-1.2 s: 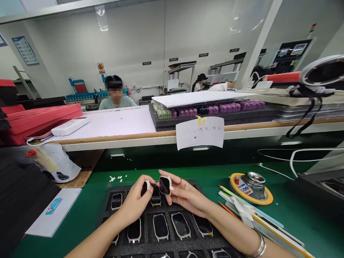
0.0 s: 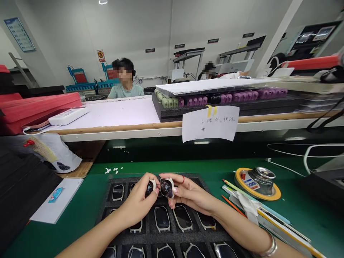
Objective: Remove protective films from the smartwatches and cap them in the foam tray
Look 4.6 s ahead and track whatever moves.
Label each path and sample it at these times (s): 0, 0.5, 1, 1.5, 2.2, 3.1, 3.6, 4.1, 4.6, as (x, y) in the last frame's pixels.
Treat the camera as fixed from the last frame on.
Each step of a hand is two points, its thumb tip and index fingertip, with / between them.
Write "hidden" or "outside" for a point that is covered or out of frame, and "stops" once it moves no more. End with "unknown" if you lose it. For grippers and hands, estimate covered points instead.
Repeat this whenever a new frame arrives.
silver smartwatch: (150, 188) (149, 187) (149, 186) (149, 185) (156, 184) (156, 185) (161, 186) (179, 192) hidden
silver smartwatch: (167, 188) (167, 187) (167, 187) (168, 184) (170, 181) (170, 183) (193, 184) (195, 190) (194, 189)
left hand: (157, 187)/(158, 186) (157, 186)/(158, 185) (157, 185)/(158, 185) (160, 190)/(157, 180) (158, 193)/(161, 177) (161, 188)/(162, 177) (165, 197)/(166, 176) (170, 191)/(172, 178) (140, 187)/(138, 189)
right hand: (173, 189)/(160, 175) (173, 189)/(160, 173) (173, 188)/(160, 173) (173, 185)/(161, 171) (170, 185)/(164, 171) (170, 180)/(163, 174) (190, 198)/(184, 171) (199, 189)/(187, 173) (152, 194)/(153, 181)

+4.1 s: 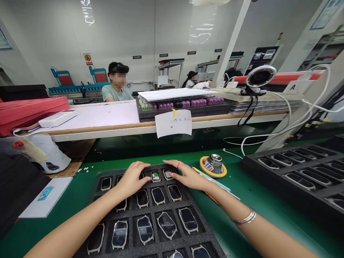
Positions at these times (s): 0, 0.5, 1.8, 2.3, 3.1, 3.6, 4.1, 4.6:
left hand: (149, 176)/(151, 167) (126, 176)/(124, 179) unknown
right hand: (170, 173)/(162, 162) (136, 181)/(137, 172) (138, 171)/(132, 163) (138, 176)/(130, 166) (138, 178)/(130, 168) (139, 178)/(130, 168) (139, 177)/(131, 168) (140, 175)/(132, 167)

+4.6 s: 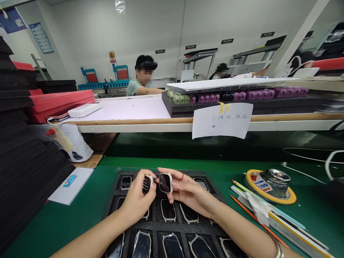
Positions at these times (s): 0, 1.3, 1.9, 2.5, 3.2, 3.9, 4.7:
right hand: (171, 183)/(159, 169) (173, 176)/(160, 170) (171, 181)/(160, 170) (173, 181)/(163, 166) (172, 182)/(162, 165) (172, 184)/(161, 169) (176, 171)/(161, 166)

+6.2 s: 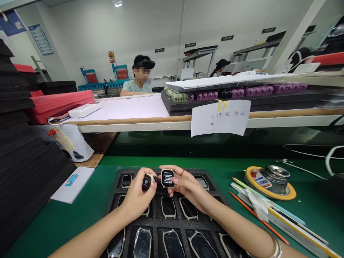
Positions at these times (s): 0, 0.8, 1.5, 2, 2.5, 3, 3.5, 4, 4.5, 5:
silver smartwatch: (168, 178) (168, 177) (169, 176) (160, 180) stops
silver smartwatch: hidden hidden hidden (212, 207) (212, 207) (212, 207) (212, 207) (207, 200) (167, 180) (171, 181)
left hand: (154, 181)/(155, 178) (162, 190)/(156, 173) (158, 184)/(156, 175) (156, 182)/(153, 174) (153, 180)/(152, 176) (153, 180)/(152, 177) (155, 182)/(153, 178) (156, 185)/(156, 181) (156, 184)/(155, 180) (161, 189)/(156, 174)
right hand: (170, 177)/(161, 168) (169, 174)/(161, 169) (169, 173)/(162, 166) (161, 187)/(155, 171) (165, 182)/(159, 173) (167, 179)/(162, 176) (210, 195)/(223, 208) (205, 198)/(202, 191) (165, 177)/(163, 172) (168, 175)/(164, 173)

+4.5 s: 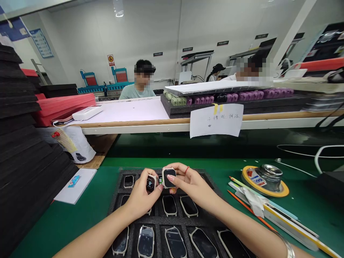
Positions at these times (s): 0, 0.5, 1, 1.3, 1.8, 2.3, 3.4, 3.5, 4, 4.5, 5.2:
silver smartwatch: (151, 183) (152, 182) (153, 181) (154, 180) (155, 179) (143, 181) hidden hidden hidden hidden hidden
silver smartwatch: (128, 181) (128, 181) (128, 181) (128, 181) (128, 181) hidden hidden (153, 183) stops
left hand: (159, 183)/(157, 179) (163, 188)/(158, 174) (164, 189)/(158, 174) (165, 189)/(159, 173) (162, 185)/(158, 171) (150, 187)/(151, 172) unknown
right hand: (167, 176)/(165, 171) (170, 174)/(165, 173) (170, 173)/(165, 174) (174, 170)/(165, 166) (176, 169)/(166, 163) (175, 170)/(165, 165) (179, 173)/(165, 165) (177, 177)/(164, 167) (173, 184)/(162, 171) stops

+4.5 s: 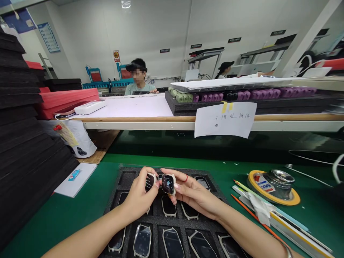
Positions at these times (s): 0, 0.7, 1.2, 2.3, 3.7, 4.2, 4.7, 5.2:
silver smartwatch: (168, 183) (169, 184) (170, 182) (169, 182) (171, 179) (174, 172) stops
silver smartwatch: (150, 182) (150, 183) (150, 182) (150, 182) (153, 181) (156, 180) (151, 180) (128, 170)
left hand: (158, 181)/(156, 178) (158, 183)/(157, 179) (158, 183)/(158, 179) (158, 182)/(156, 178) (161, 184)/(160, 175) (158, 177)/(161, 171) (159, 188)/(158, 172) (137, 173)/(135, 167)
right hand: (174, 185)/(162, 170) (174, 184)/(162, 170) (175, 183)/(163, 167) (177, 179)/(162, 168) (175, 178)/(164, 164) (179, 170)/(169, 158) (179, 171)/(170, 157) (179, 175)/(168, 160)

